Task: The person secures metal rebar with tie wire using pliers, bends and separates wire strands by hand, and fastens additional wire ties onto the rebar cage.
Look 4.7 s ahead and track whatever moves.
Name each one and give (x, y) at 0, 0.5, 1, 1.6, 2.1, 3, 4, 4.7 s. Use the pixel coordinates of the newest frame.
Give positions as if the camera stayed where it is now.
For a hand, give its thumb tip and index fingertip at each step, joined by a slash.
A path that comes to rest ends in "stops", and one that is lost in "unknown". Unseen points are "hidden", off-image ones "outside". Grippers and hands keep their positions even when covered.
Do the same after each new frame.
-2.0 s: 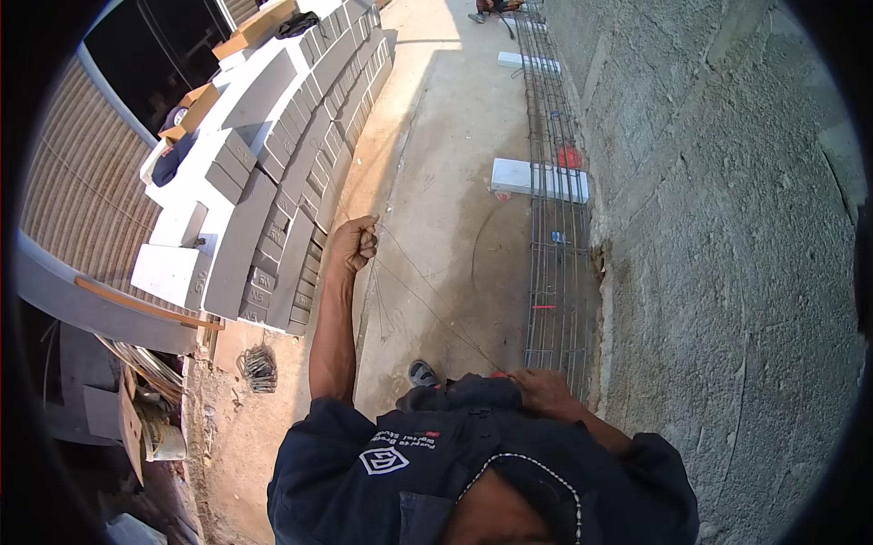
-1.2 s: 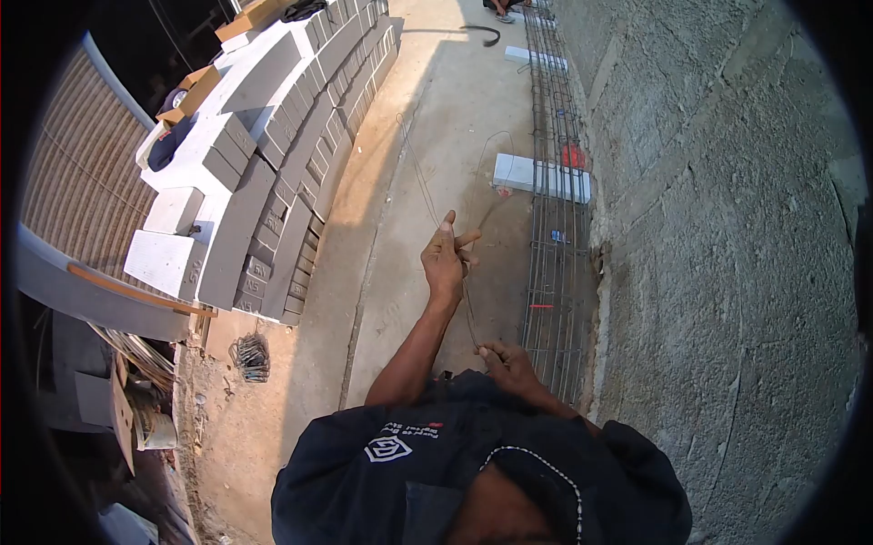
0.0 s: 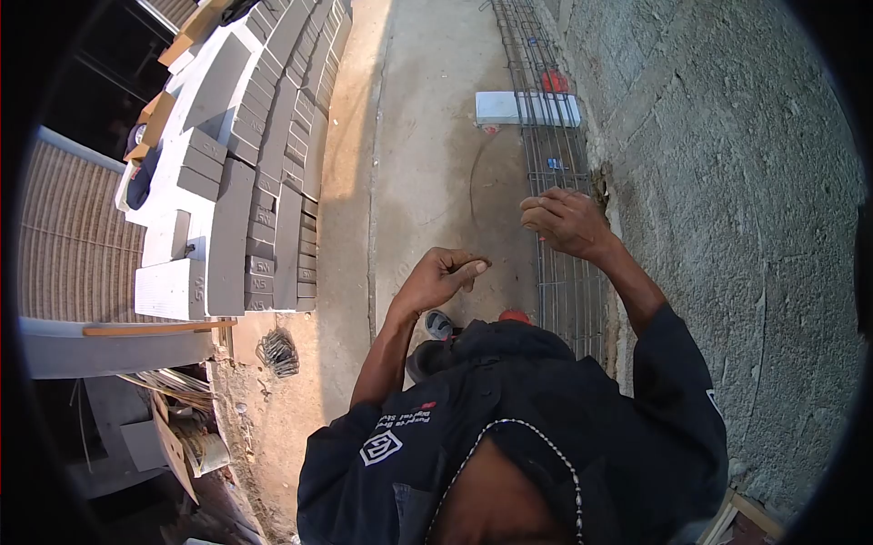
bunch of folded tie wire: (502, 245) (511, 268) (478, 180) (505, 208) (501, 286) (438, 333) (355, 219) (412, 199)
left hand: (483, 263)/(485, 269) (496, 275)/(491, 292) (456, 192)/(461, 224) (468, 196)/(483, 207) (437, 234)/(455, 253) (356, 308)/(384, 320) (294, 186)/(308, 193) (378, 141)/(389, 151)
right hand: (533, 227)/(530, 220) (527, 273)/(536, 261) (587, 270)/(594, 256) (525, 269)/(516, 267) (520, 297)/(514, 287) (469, 339)/(471, 335) (363, 254)/(362, 272) (417, 221)/(425, 217)

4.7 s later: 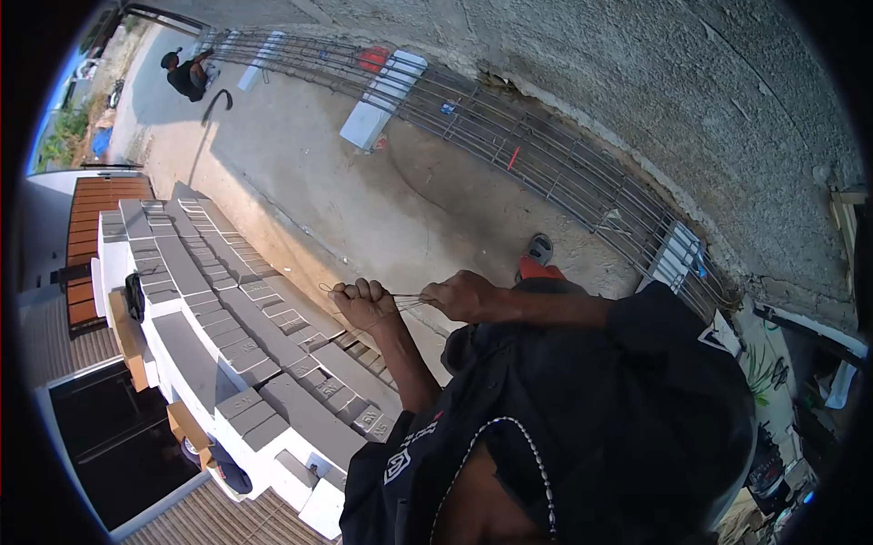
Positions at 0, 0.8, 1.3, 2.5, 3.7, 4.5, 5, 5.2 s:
bunch of folded tie wire: (401, 296) (423, 190) (447, 223) (483, 409) (675, 316) (623, 330) (604, 279) (612, 263)
single strand of tie wire: hidden hidden hidden hidden (641, 223) (544, 274) (576, 242) (588, 249)
left hand: (327, 290)/(342, 287) (374, 136)/(386, 136) (425, 152)/(439, 155) (479, 413)/(483, 406) (641, 225)/(637, 240) (548, 278)/(544, 292) (572, 243)/(574, 242) (581, 250)/(586, 249)
right hand: (424, 307)/(424, 294) (447, 213)/(449, 209) (442, 247)/(441, 247) (492, 427)/(501, 425) (679, 344)/(671, 339) (618, 347)/(615, 350) (605, 285)/(604, 284) (610, 277)/(615, 271)

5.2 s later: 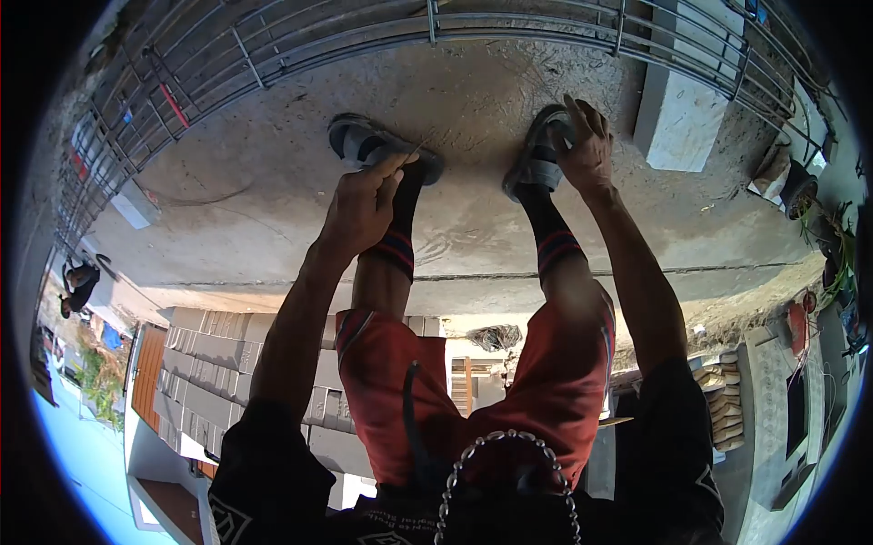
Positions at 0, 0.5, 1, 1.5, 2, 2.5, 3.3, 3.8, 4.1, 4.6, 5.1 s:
single strand of tie wire: (421, 143) (509, 143) (549, 112) (610, 59) (614, 49) (603, 37) (602, 45) (617, 47) (617, 51) (611, 57) (619, 63)
left hand: (396, 174)/(413, 150) (498, 148)/(498, 142) (521, 112)/(529, 100) (534, 56)/(538, 44) (542, 24)/(544, 26) (551, 17)/(555, 5) (574, 46)/(580, 27) (575, 37)/(573, 30) (574, 43)/(577, 35) (581, 48)/(580, 42) (589, 41)/(590, 43)
right hand: (560, 124)/(566, 97) (522, 153)/(512, 137) (581, 130)/(575, 118) (658, 93)/(657, 84) (657, 79)/(650, 64) (646, 67)/(638, 49) (641, 79)/(631, 51) (645, 80)/(644, 54) (642, 74)/(644, 66) (616, 77)/(617, 71) (621, 87)/(622, 72)

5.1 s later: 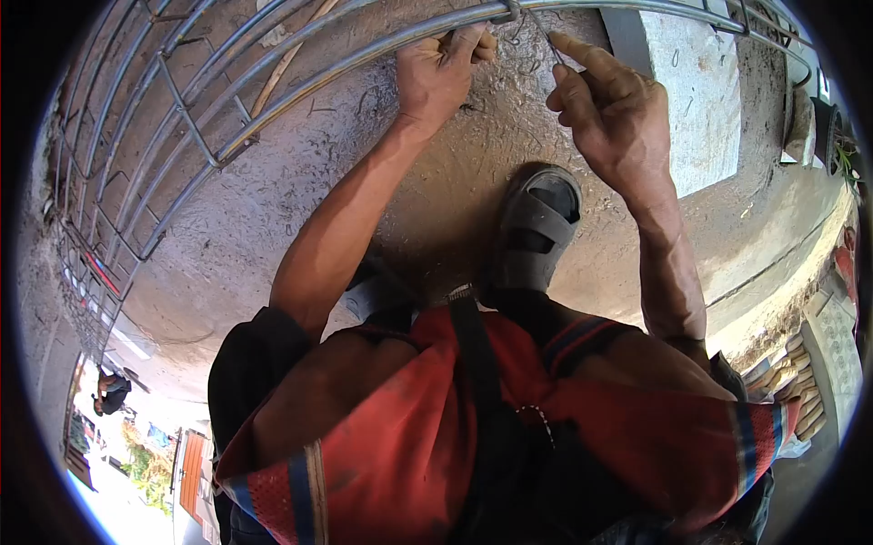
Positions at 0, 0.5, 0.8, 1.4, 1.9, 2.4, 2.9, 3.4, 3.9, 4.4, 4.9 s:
pliers with one red handle: (94, 266) (94, 266) (94, 266) (94, 266) (94, 266) (94, 266) (94, 266) (94, 266) (94, 266) (111, 255) (236, 264)
single strand of tie wire: (543, 35) (515, 21) (514, 35) (510, 48) (499, 34) (493, 28) (482, 38) (493, 43) (478, 46) (492, 32) (502, 68)
left hand: (477, 26)/(485, 29) (473, 31)/(480, 31) (476, 27)/(481, 29) (514, 48)/(521, 39) (508, 68)/(511, 72) (477, 35)/(475, 30) (498, 77)/(500, 96) (503, 147)/(522, 116) (256, 238)/(240, 221) (94, 236)/(91, 242) (201, 347)/(204, 287)
right hand: (562, 77)/(552, 47) (552, 51)/(546, 32) (522, 90)/(520, 40) (496, 95)/(499, 64) (504, 42)/(513, 37) (530, 36)/(517, 26) (491, 50)/(486, 36) (507, 39)/(486, 46) (504, 41)/(490, 46) (520, 42)/(499, 41) (422, 319)/(399, 199)

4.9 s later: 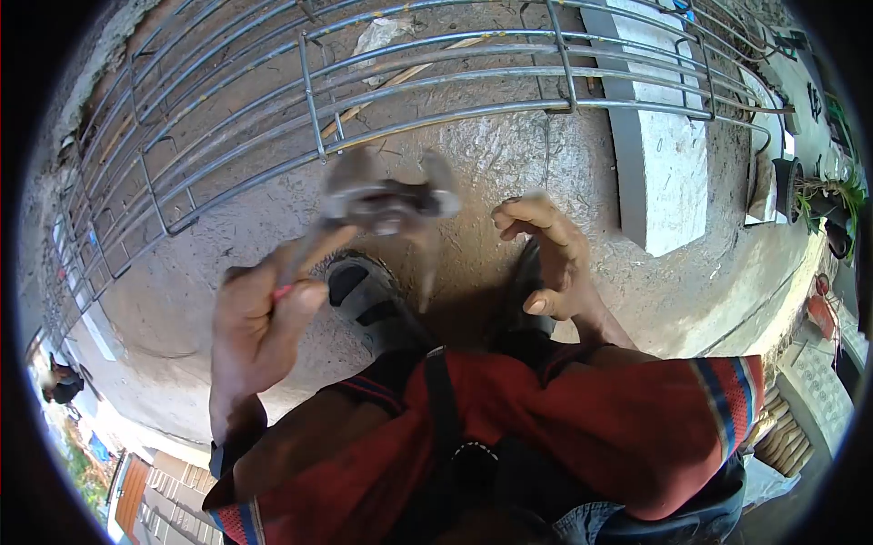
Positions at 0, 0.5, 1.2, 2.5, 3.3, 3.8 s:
pliers with one red handle: (366, 229) (547, 216) (588, 212) (564, 167) (561, 177) (556, 187)
single strand of tie wire: (547, 150) (547, 150) (547, 168) (546, 137) (546, 140) (562, 143)
left hand: (319, 286)/(327, 238) (521, 237)/(516, 229) (585, 238)/(559, 234) (545, 147)/(542, 136) (544, 151)/(540, 143) (585, 140)/(576, 167)
right hand: (517, 295)/(509, 210) (564, 256)/(545, 233) (590, 239)/(582, 208) (563, 183)/(559, 178) (550, 178)/(547, 188) (559, 174)/(551, 203)

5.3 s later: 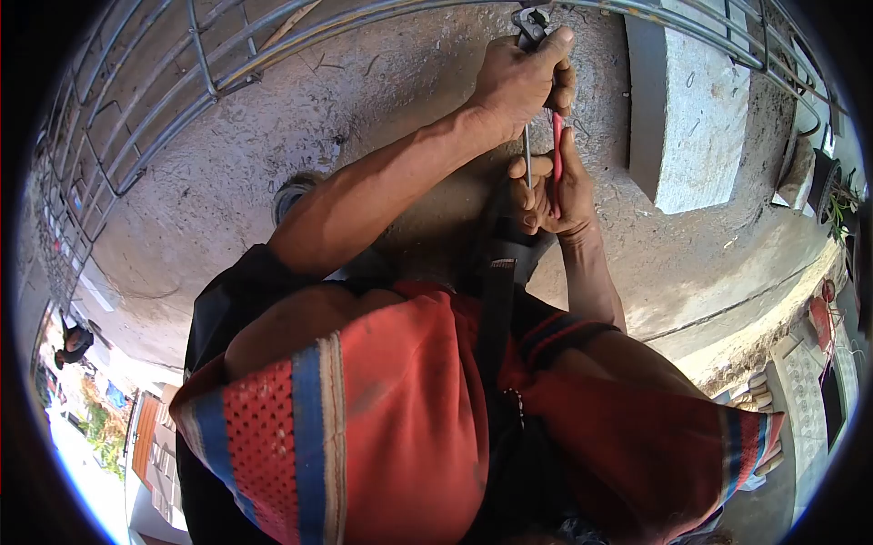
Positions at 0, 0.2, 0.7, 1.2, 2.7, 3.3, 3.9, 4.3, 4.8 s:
pliers with one red handle: (542, 109) (554, 101) (553, 98) (539, 106) (558, 84) (545, 83) (543, 91) (541, 96) (546, 82)
single strand of tie wire: (540, 27) (540, 26) (536, 42) (547, 43) (530, 27) (519, 35) (522, 40) stops
left hand: (575, 37)/(569, 66) (573, 28)/(576, 66) (562, 58)/(555, 66) (571, 60)/(570, 74) (517, 38)/(521, 44) (508, 45)/(512, 55) (509, 51)/(511, 58) (510, 53)/(510, 59) (510, 55)/(508, 52)
right hand: (575, 130)/(504, 168) (542, 168)/(580, 140) (543, 148)/(555, 152) (565, 163)/(530, 189) (555, 137)/(565, 114) (543, 137)/(551, 113) (542, 130)/(537, 126) (538, 132)/(539, 138) (527, 125)/(539, 141)

